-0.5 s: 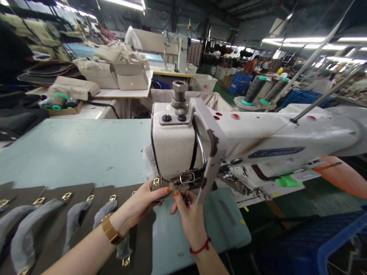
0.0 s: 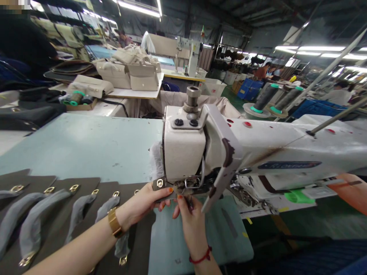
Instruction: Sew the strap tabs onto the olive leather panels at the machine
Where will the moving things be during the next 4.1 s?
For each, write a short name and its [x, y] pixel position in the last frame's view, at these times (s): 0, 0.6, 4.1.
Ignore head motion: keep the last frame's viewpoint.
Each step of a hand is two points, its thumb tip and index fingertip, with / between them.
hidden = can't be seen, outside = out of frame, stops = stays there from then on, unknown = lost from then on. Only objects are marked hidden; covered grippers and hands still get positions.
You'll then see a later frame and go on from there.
olive leather panel with wrapped strap and gold buckles: [163, 184] [161, 180] [142, 205]
small metal thread snips: [189, 205] [188, 222] [189, 216]
left hand: [174, 191]/[172, 196] [172, 189]/[168, 195] [145, 242]/[148, 217]
right hand: [180, 195]/[176, 210] [183, 214]/[180, 232] [181, 212]/[177, 213]

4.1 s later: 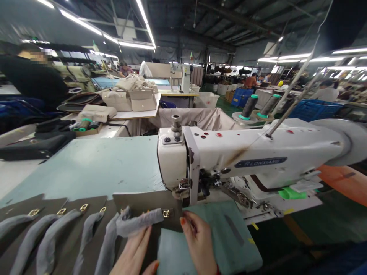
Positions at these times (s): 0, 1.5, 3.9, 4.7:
olive leather panel with wrapped strap and gold buckles: [146, 216] [140, 216] [148, 206] [138, 206]
right hand: [182, 219]/[179, 222] [180, 216]/[175, 233] [179, 199]/[177, 217] [179, 198]/[176, 216]

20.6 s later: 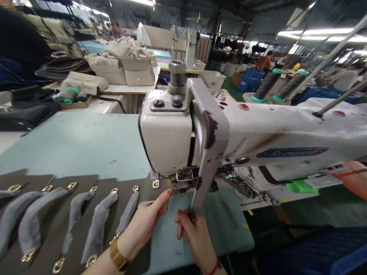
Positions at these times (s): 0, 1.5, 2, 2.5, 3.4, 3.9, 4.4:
olive leather panel with wrapped strap and gold buckles: [157, 187] [145, 185] [144, 190] [126, 207] [128, 202] [137, 190] [140, 189]
small metal thread snips: [190, 217] [190, 204] hidden hidden [188, 209] hidden hidden
left hand: [169, 191]/[160, 210] [134, 233]/[131, 217] unknown
right hand: [180, 209]/[176, 222] [182, 195]/[176, 209] [170, 188]/[171, 204] [176, 190]/[173, 202] [177, 201]/[179, 221] [178, 188]/[180, 208] [178, 185]/[175, 206]

